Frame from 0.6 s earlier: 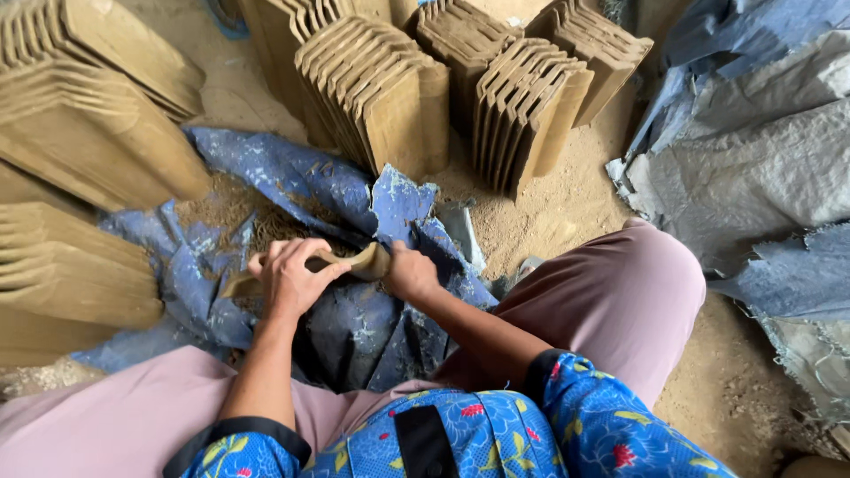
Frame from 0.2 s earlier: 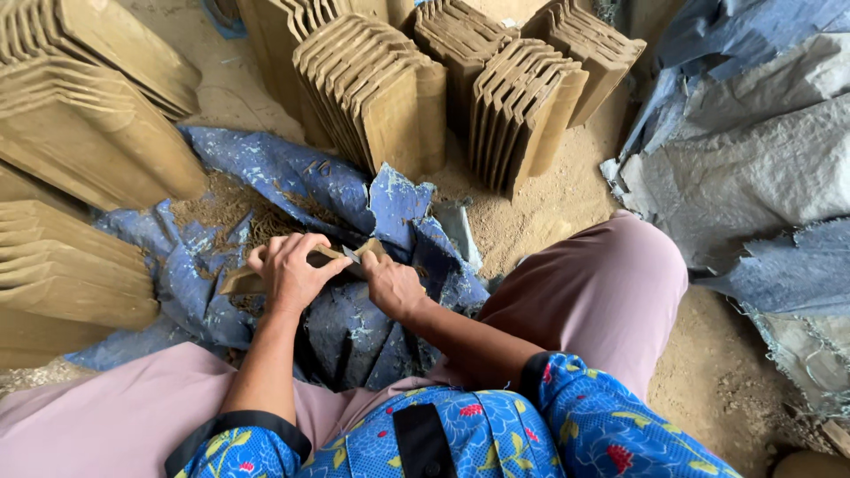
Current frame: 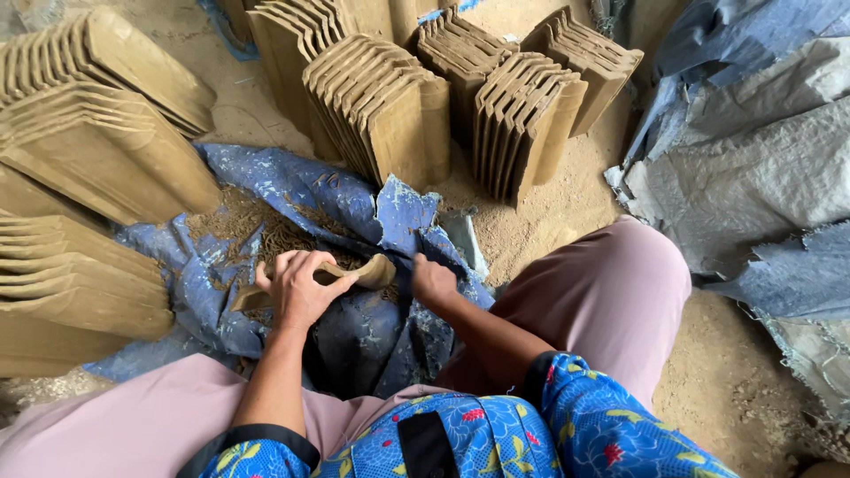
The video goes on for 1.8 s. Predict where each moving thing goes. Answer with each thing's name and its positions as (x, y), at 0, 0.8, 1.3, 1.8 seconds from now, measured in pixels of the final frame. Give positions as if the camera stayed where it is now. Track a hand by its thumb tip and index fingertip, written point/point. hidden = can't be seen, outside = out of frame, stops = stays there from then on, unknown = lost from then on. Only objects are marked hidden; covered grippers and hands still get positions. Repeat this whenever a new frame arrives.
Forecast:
curved clay roof tile: (325, 272) (305, 282) (281, 282) (281, 277)
small trimming knife: (417, 247) (389, 254) (318, 268) (389, 286)
left hand: (358, 279)/(332, 264) (324, 277)/(311, 280) (271, 289)/(252, 291) (253, 290)/(235, 293)
right hand: (414, 275)/(414, 272) (396, 270)/(399, 268) (336, 280)/(333, 279) (400, 289)/(403, 293)

